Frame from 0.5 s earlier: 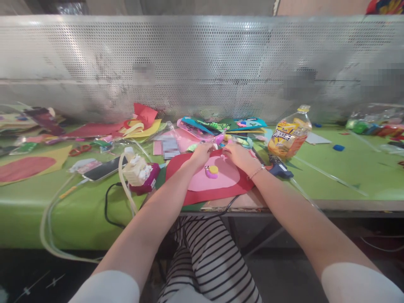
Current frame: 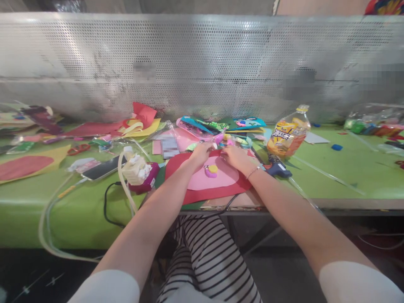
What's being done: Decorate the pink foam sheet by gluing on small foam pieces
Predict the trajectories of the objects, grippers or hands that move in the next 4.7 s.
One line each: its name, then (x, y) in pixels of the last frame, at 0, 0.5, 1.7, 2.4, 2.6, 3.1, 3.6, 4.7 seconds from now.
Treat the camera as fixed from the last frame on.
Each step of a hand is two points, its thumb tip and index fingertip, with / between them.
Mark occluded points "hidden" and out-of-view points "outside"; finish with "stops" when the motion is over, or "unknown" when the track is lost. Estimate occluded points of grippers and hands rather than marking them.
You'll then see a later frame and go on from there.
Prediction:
small clear bag of pink and colored foam pieces: (219, 138) (219, 138) (219, 138) (219, 138) (219, 138) (219, 138) (214, 138) (210, 144)
left hand: (208, 152)/(215, 152) (208, 152)/(215, 152) (196, 150)/(200, 144) (194, 150)/(194, 144) (193, 150)/(194, 145) (192, 150)/(195, 145) (195, 150)/(195, 144) (209, 149)/(206, 143)
right hand: (222, 156)/(223, 157) (225, 156)/(224, 158) (231, 156)/(227, 142) (236, 154)/(232, 150) (233, 157)/(233, 157) unknown

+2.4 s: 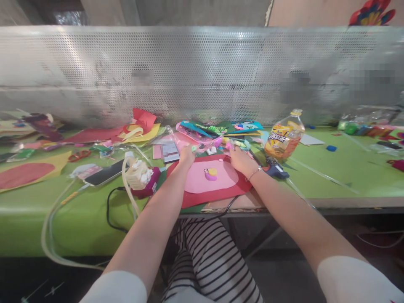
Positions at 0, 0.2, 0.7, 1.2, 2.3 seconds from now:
small clear bag of pink and colored foam pieces: (218, 141) (218, 141) (218, 141) (213, 142) (209, 147)
left hand: (194, 154)/(193, 148) (193, 154)/(194, 149) (192, 154)/(194, 149) (195, 154)/(194, 148) (208, 152)/(205, 147)

